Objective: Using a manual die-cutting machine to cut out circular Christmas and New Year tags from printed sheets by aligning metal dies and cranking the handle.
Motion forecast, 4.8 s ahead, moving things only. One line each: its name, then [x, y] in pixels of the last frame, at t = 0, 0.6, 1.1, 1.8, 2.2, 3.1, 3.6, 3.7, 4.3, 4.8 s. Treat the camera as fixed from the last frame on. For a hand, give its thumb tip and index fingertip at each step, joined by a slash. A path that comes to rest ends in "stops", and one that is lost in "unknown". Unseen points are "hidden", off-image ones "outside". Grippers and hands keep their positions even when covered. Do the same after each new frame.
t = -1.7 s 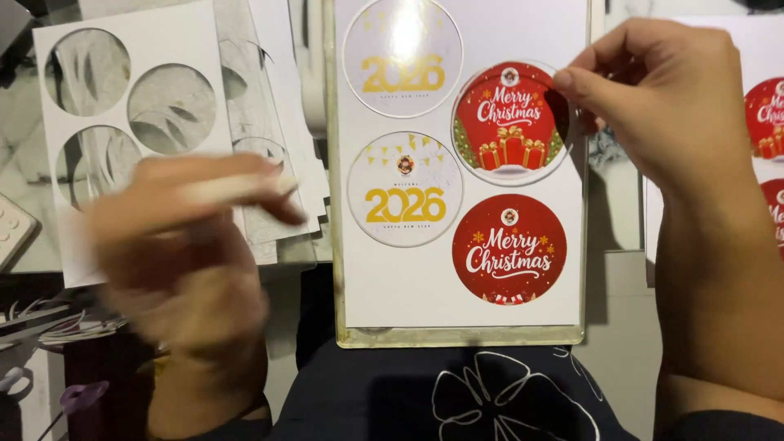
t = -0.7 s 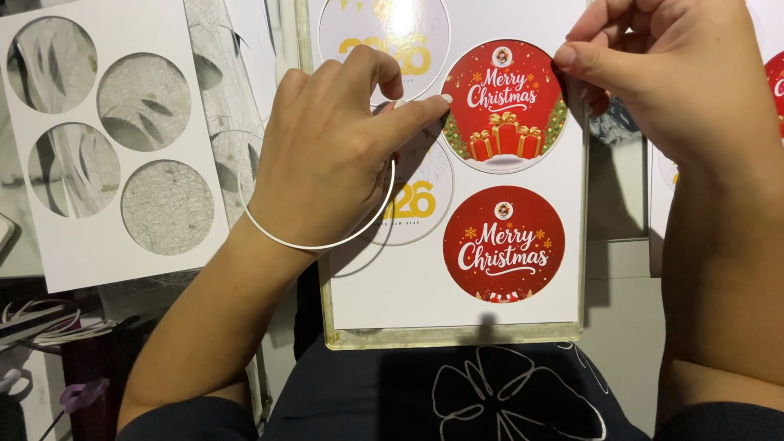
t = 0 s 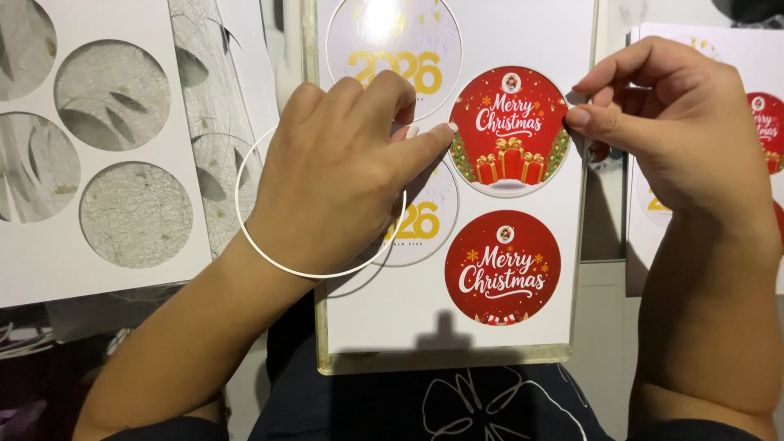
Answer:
thin metal ring die: [321, 196] [322, 203] [319, 203] [319, 200] [307, 224] outside outside outside [514, 283] [505, 270]
left hand: [405, 138]/[438, 132] [385, 131]/[414, 144] [388, 129]/[413, 143] [390, 132]/[415, 140] [417, 159]/[446, 140] [503, 421]/[485, 380] outside outside [415, 347]/[431, 329] [406, 318]/[441, 307]
right hand: [568, 115]/[590, 90] [574, 142]/[587, 92] [571, 167]/[574, 87] [569, 166]/[571, 86] [572, 166]/[576, 88] [472, 436]/[447, 417] [500, 414]/[488, 412] [535, 403]/[524, 400] [578, 270]/[582, 261] [563, 245]/[571, 241]

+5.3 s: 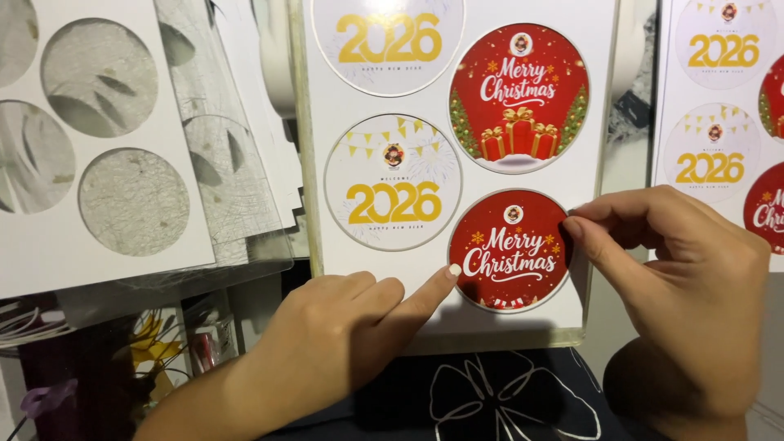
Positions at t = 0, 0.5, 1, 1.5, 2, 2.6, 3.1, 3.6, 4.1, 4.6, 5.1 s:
left hand: [417, 309]/[449, 277] [406, 301]/[453, 275] [400, 291]/[453, 268] [415, 284]/[454, 265] [405, 283]/[450, 265] [395, 283]/[450, 263] [405, 289]/[449, 264] [398, 283]/[448, 260] [384, 283]/[449, 260] [398, 283]/[449, 256] [400, 279]/[451, 256]
right hand: [573, 220]/[586, 215] [570, 215]/[587, 203] [572, 209]/[587, 202] [567, 207]/[587, 205] [567, 204]/[587, 205] [568, 207]/[585, 204] [575, 212]/[585, 204] [574, 214]/[585, 206] stops

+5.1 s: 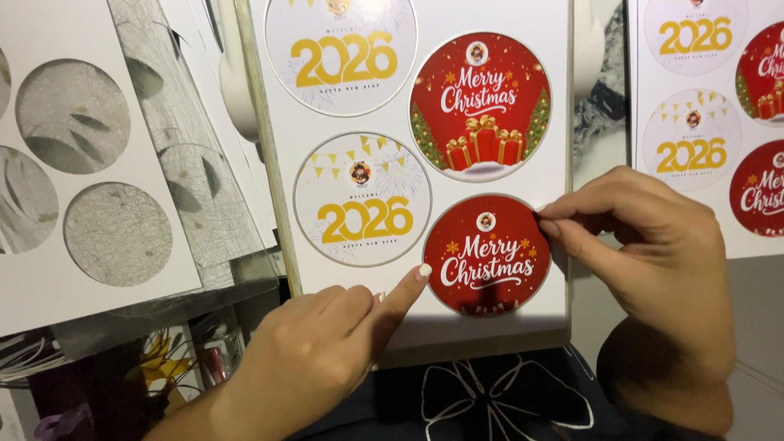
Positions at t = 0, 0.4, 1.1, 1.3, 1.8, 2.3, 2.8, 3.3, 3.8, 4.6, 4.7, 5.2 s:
thin metal ring die: [488, 255] [489, 255] [487, 252] [488, 256] [479, 283] stops
scratched translucent cutting plate: [135, 169] [135, 169] [135, 169] [135, 169] [135, 169] [135, 169] [113, 149] [271, 93] outside [457, 284] [433, 276] [408, 220]
white sheet with four round holes: [59, 165] [59, 165] [59, 165] [59, 165] [59, 165] outside outside outside [86, 195] [79, 177] stops
left hand: [375, 295]/[422, 271] [381, 298]/[421, 272] [367, 293]/[421, 271] [357, 302]/[414, 279] [48, 303]/outside outside outside outside [123, 376]/[85, 322] [262, 360]/[334, 291] [261, 356]/[337, 289] [256, 364]/[335, 284]
right hand: [547, 223]/[548, 212] [547, 218]/[548, 211] [548, 215]/[554, 207] [553, 217]/[560, 205] [637, 205]/[645, 184] [496, 307]/[483, 283] [201, 282]/[141, 261] unknown

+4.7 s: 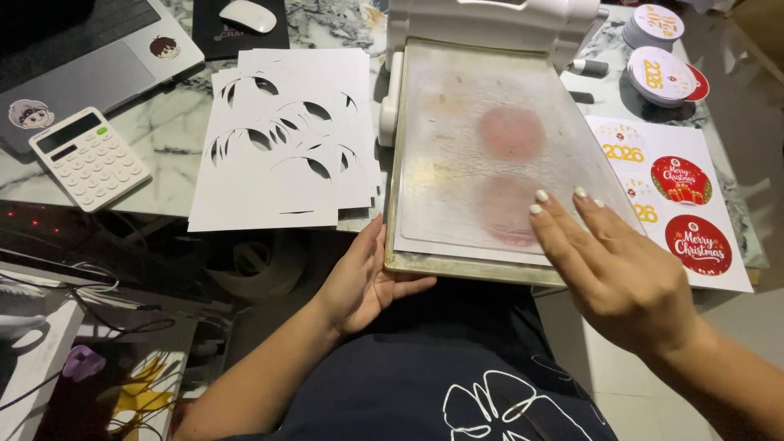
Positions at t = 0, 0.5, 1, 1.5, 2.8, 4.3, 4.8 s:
thin metal ring die: [511, 132] [511, 132] [511, 132] [513, 130] [521, 78] [504, 110] [506, 101]
thin metal ring die: [514, 211] [514, 211] [514, 211] [517, 204] [525, 142] [509, 172] [510, 156]
thin metal ring die: [450, 99] [450, 99] [450, 99] [450, 93] [464, 41] [442, 82] hidden
thin metal ring die: [447, 168] [447, 168] [447, 168] [444, 160] [457, 103] [439, 135] [443, 121]
printed sheet of four holiday tags: [480, 151] [480, 151] [480, 151] [481, 149] [491, 100] [472, 129] [475, 118]
yellowed base cutting plate: [479, 151] [479, 151] [479, 154] [479, 150] [488, 112] [470, 136] [473, 126]
scratched translucent cutting plate: [502, 149] [483, 153] [481, 154] [481, 146] [492, 103] [473, 127] [476, 115]
die-cutting machine crank handle: [589, 67] [589, 67] [589, 67] [589, 67] [589, 67] outside outside
left hand: [381, 217]/[422, 212] [379, 217]/[420, 212] [409, 237]/[421, 222] [411, 236]/[392, 193] [508, 175]/[520, 152] [507, 173]/[511, 148] [513, 140]/[516, 119]
right hand: [570, 248]/[538, 213] [532, 258]/[495, 230] [523, 271]/[490, 238] [514, 276]/[518, 230] [596, 64]/outside outside outside

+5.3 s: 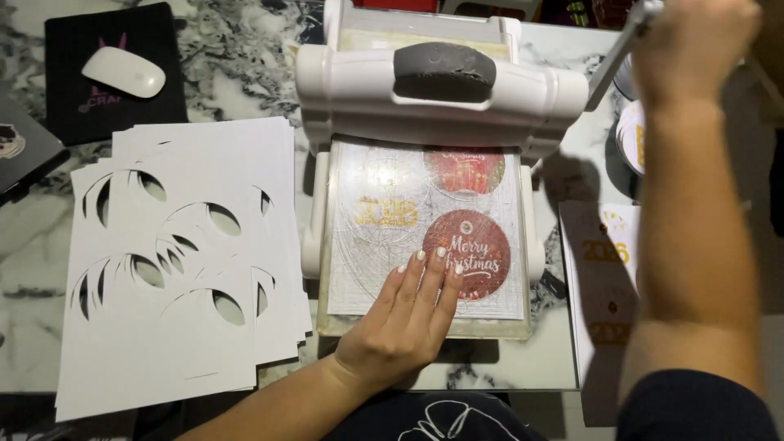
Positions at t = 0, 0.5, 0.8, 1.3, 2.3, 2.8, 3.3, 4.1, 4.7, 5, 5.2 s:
thin metal ring die: [464, 165] [465, 162] [469, 155] hidden hidden hidden hidden [459, 66] [458, 53] [458, 48] [457, 40]
thin metal ring die: [466, 255] [466, 244] [469, 230] [465, 207] [461, 189] [458, 182] [461, 175] [468, 170] [467, 167] hidden hidden
thin metal ring die: hidden hidden hidden hidden [384, 39] [384, 39] [387, 32] [390, 25] [390, 19] [392, 10] [390, 3]
thin metal ring die: [385, 200] [388, 193] [389, 180] [388, 162] [383, 152] [379, 153] hidden hidden hidden hidden hidden
printed sheet of four holiday tags: [426, 192] [427, 187] [428, 178] [424, 164] [423, 162] [419, 166] [419, 173] [428, 177] [423, 49] [424, 43] [422, 38]
yellowed base cutting plate: [425, 192] [426, 187] [427, 178] [422, 164] [421, 162] [419, 169] [419, 185] [428, 189] [424, 55] [424, 46] [422, 38]
scratched translucent cutting plate: [426, 194] [427, 188] [428, 179] [424, 165] [423, 163] [419, 167] [419, 175] [428, 180] [423, 49] [424, 43] [422, 38]
die-cutting machine crank handle: [680, 17] [689, 115] [584, 129] [628, 17] [605, 74] [638, 33] [701, 89] [590, 46] [608, 29] [668, 143] [615, 11]
left hand: [445, 296]/[459, 276] [442, 282]/[458, 260] [439, 271]/[457, 249] [433, 248]/[448, 229] [466, 267]/[458, 213] [475, 267]/[456, 199] [446, 39]/[427, 28] [451, 39]/[391, 92] [448, 43]/[390, 88] [450, 45]/[392, 91] [451, 39]/[393, 84]
right hand: [659, 31]/[659, 32] [650, 121]/[666, 107] [560, 130]/[565, 127] [616, 47]/[622, 35] [586, 72]/[582, 92] [598, 99]/[600, 74] [635, 82]/[654, 92] [593, 76]/[586, 62] [598, 52]/[599, 53] [642, 181]/[643, 154] [591, 60]/[585, 53]

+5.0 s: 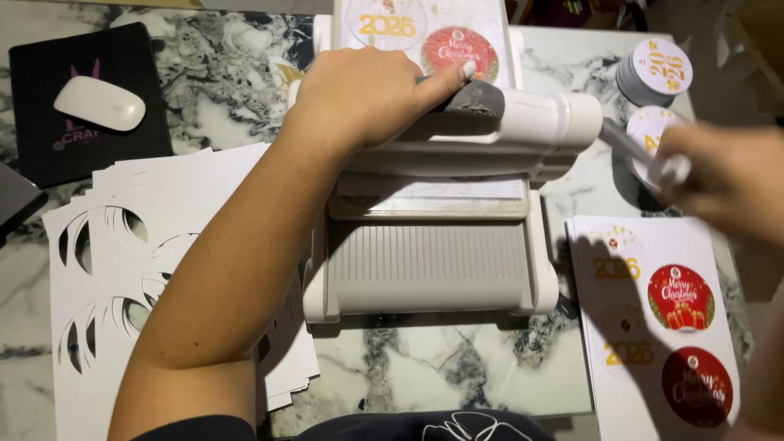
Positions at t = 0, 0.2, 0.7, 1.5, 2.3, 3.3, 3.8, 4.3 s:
thin metal ring die: [459, 55] [458, 45] [454, 33] [458, 23] outside outside outside outside
thin metal ring die: hidden hidden hidden [458, 75] [461, 75] outside [571, 188] outside
thin metal ring die: [387, 18] [384, 9] outside outside outside outside outside [411, 372]
thin metal ring die: hidden hidden hidden [387, 56] [387, 33] outside [400, 72] outside
printed sheet of four holiday tags: [423, 51] [419, 45] [417, 38] [422, 40] [423, 18] outside [486, 51] outside
yellowed base cutting plate: [423, 55] [419, 45] [417, 38] [422, 34] [423, 12] outside [486, 55] outside
scratched translucent cutting plate: [423, 51] [419, 45] [417, 38] [422, 34] [423, 12] outside [487, 45] outside
die-cutting machine crank handle: [701, 172] [641, 32] [696, 22] [598, 90] [651, 214] hidden hidden [621, 245]
left hand: [460, 71]/[396, 115] [461, 66]/[397, 108] [461, 62]/[395, 107] outside outside/[362, 14] outside [352, 56]/outside outside/[317, 417]
right hand: [660, 191]/[661, 164] [602, 64]/[594, 56] [672, 38]/[652, 17] [586, 96]/[579, 94] [619, 221]/[610, 219] outside [631, 100]/[604, 94] outside/[564, 414]

